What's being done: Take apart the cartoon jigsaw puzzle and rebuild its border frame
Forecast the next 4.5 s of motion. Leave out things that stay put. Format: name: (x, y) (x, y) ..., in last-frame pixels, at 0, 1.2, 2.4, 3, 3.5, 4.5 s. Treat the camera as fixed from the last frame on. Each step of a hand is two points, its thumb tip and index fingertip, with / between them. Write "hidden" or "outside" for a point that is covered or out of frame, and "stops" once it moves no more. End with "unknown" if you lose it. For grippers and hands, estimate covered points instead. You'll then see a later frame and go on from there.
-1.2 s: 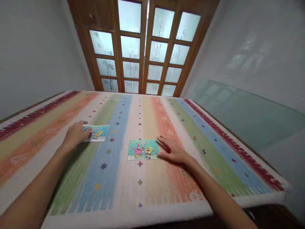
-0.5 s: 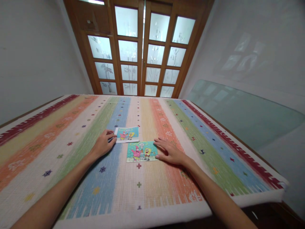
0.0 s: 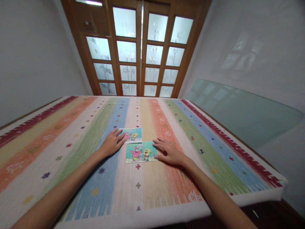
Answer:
white-bordered cartoon reference picture: (130, 135) (140, 133) stops
left hand: (125, 139)/(126, 136) (135, 141)/(135, 135) (128, 161)/(132, 143) (130, 162)/(132, 142) (127, 163)/(132, 146) (127, 164)/(136, 155)
right hand: (155, 159)/(152, 146) (155, 158)/(151, 146) (158, 161)/(152, 143) (155, 160)/(151, 143) (156, 161)/(151, 147) (157, 161)/(151, 154)

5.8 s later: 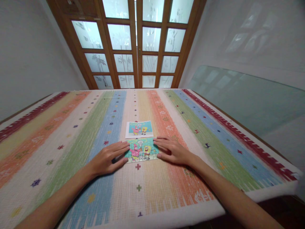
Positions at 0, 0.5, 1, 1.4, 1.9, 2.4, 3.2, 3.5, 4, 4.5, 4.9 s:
left hand: (124, 160)/(132, 149) (124, 160)/(128, 143) (125, 162)/(127, 141) (125, 162)/(127, 141) (127, 161)/(128, 141) (129, 155)/(128, 140) (125, 158)/(127, 139) (126, 157)/(127, 139) (126, 155)/(128, 140) (126, 161)/(129, 142) (126, 161)/(130, 143)
right hand: (158, 156)/(151, 144) (159, 159)/(153, 141) (158, 158)/(154, 137) (158, 158)/(153, 141) (157, 158)/(152, 145) (157, 157)/(153, 144) (159, 158)/(153, 140) (158, 157)/(154, 139) (158, 154)/(153, 139) (159, 155)/(154, 140) (158, 155)/(153, 142)

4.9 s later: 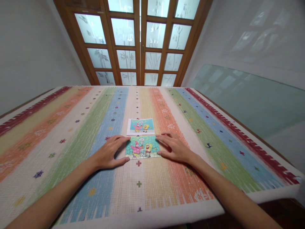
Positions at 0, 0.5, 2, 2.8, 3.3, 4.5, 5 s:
cartoon jigsaw puzzle: (142, 147) (142, 147) (144, 147) (178, 130) (174, 125) stops
left hand: (127, 157)/(131, 140) (127, 155)/(130, 140) (127, 151)/(131, 139) (127, 151)/(131, 145) (127, 153)/(131, 144) (132, 161)/(140, 148) (132, 160)/(139, 146)
right hand: (159, 153)/(154, 140) (158, 152)/(154, 139) (133, 170)/(131, 150) (173, 142)/(168, 131) (168, 135)/(164, 125) (151, 161)/(145, 146) (151, 162)/(145, 147)

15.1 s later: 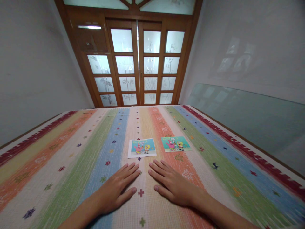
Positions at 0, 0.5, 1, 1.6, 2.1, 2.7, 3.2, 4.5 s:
white-bordered cartoon reference picture: (142, 148) (142, 148) (142, 148) (142, 148) (142, 148) (142, 148) (142, 148) (83, 159)

